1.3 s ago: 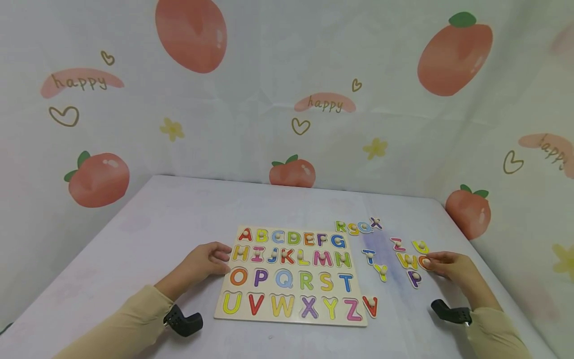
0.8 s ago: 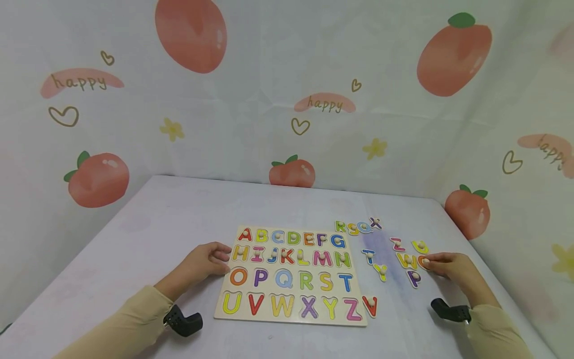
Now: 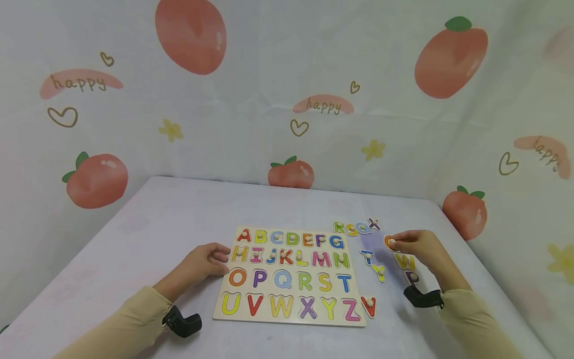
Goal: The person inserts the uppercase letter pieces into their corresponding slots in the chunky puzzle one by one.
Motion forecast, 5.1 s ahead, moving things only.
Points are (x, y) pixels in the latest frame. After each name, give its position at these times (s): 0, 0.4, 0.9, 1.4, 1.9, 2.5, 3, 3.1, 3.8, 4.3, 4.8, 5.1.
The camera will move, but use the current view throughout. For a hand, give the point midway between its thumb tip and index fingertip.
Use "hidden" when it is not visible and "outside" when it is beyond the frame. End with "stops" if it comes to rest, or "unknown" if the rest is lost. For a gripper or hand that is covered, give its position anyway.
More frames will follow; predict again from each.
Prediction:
orange letter O piece: (391, 241) (337, 242) (274, 255) (246, 271) (238, 276) stops
right hand: (389, 244) (334, 244) (271, 258) (242, 273) (234, 278) (231, 280) (231, 279) (232, 279) (305, 248) (360, 245) (390, 243) (395, 246)

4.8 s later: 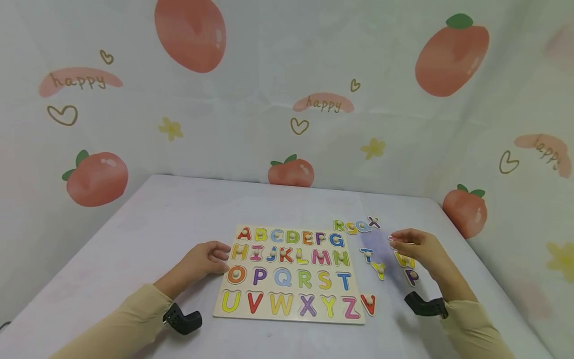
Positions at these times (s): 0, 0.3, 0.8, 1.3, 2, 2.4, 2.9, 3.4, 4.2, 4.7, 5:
purple letter P piece: (412, 276) (412, 276) (412, 276) (411, 276) (411, 276) (394, 258) (334, 245) (279, 260) (257, 274) stops
right hand: (390, 242) (395, 244) (405, 249) unknown

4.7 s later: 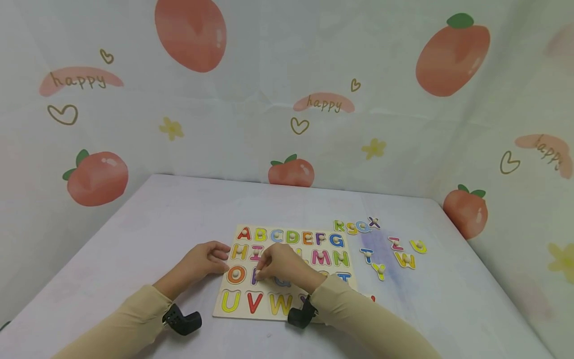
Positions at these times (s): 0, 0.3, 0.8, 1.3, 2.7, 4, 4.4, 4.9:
light blue letter Q piece: (363, 226) (363, 226) (363, 226) (363, 226) (362, 227) (359, 216) (329, 223) (293, 254)
right hand: (254, 279) (255, 278) (257, 273) (293, 246) (364, 220) (357, 216) (327, 225) (291, 257)

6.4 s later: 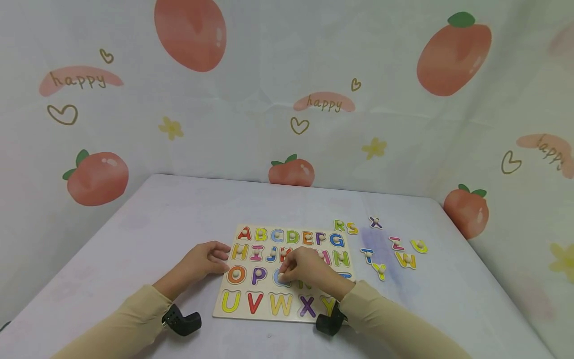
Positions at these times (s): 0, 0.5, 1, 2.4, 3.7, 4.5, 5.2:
green letter R piece: (339, 225) (339, 225) (339, 225) (339, 225) (334, 218) (308, 260) (304, 278)
right hand: (277, 280) (277, 280) (295, 257) (339, 219) (333, 217) (308, 263) (301, 278)

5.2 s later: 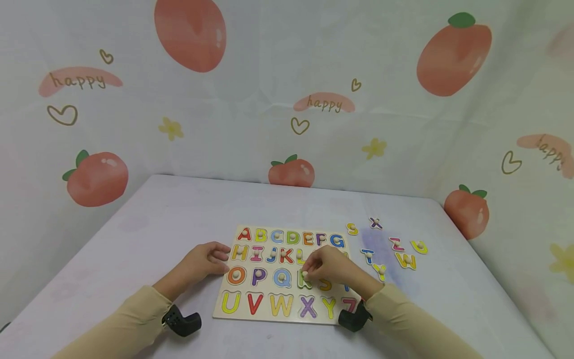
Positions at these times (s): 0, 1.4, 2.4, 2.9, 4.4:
yellow letter S piece: (352, 228) (352, 228) (352, 228) (352, 229) (332, 238)
right hand: (302, 279) (300, 280) (351, 217) (351, 226) (330, 240)

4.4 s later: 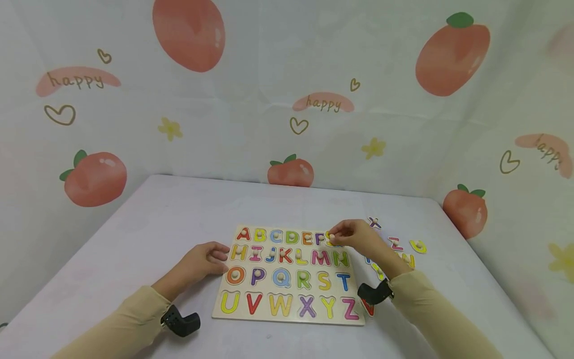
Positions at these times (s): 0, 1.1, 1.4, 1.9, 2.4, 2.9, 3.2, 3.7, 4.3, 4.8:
yellow letter S piece: (331, 237) (323, 280) stops
right hand: (329, 239) (322, 281) (321, 283) (320, 284) (320, 284) (321, 281) (335, 264) (365, 241) (366, 256) (366, 257)

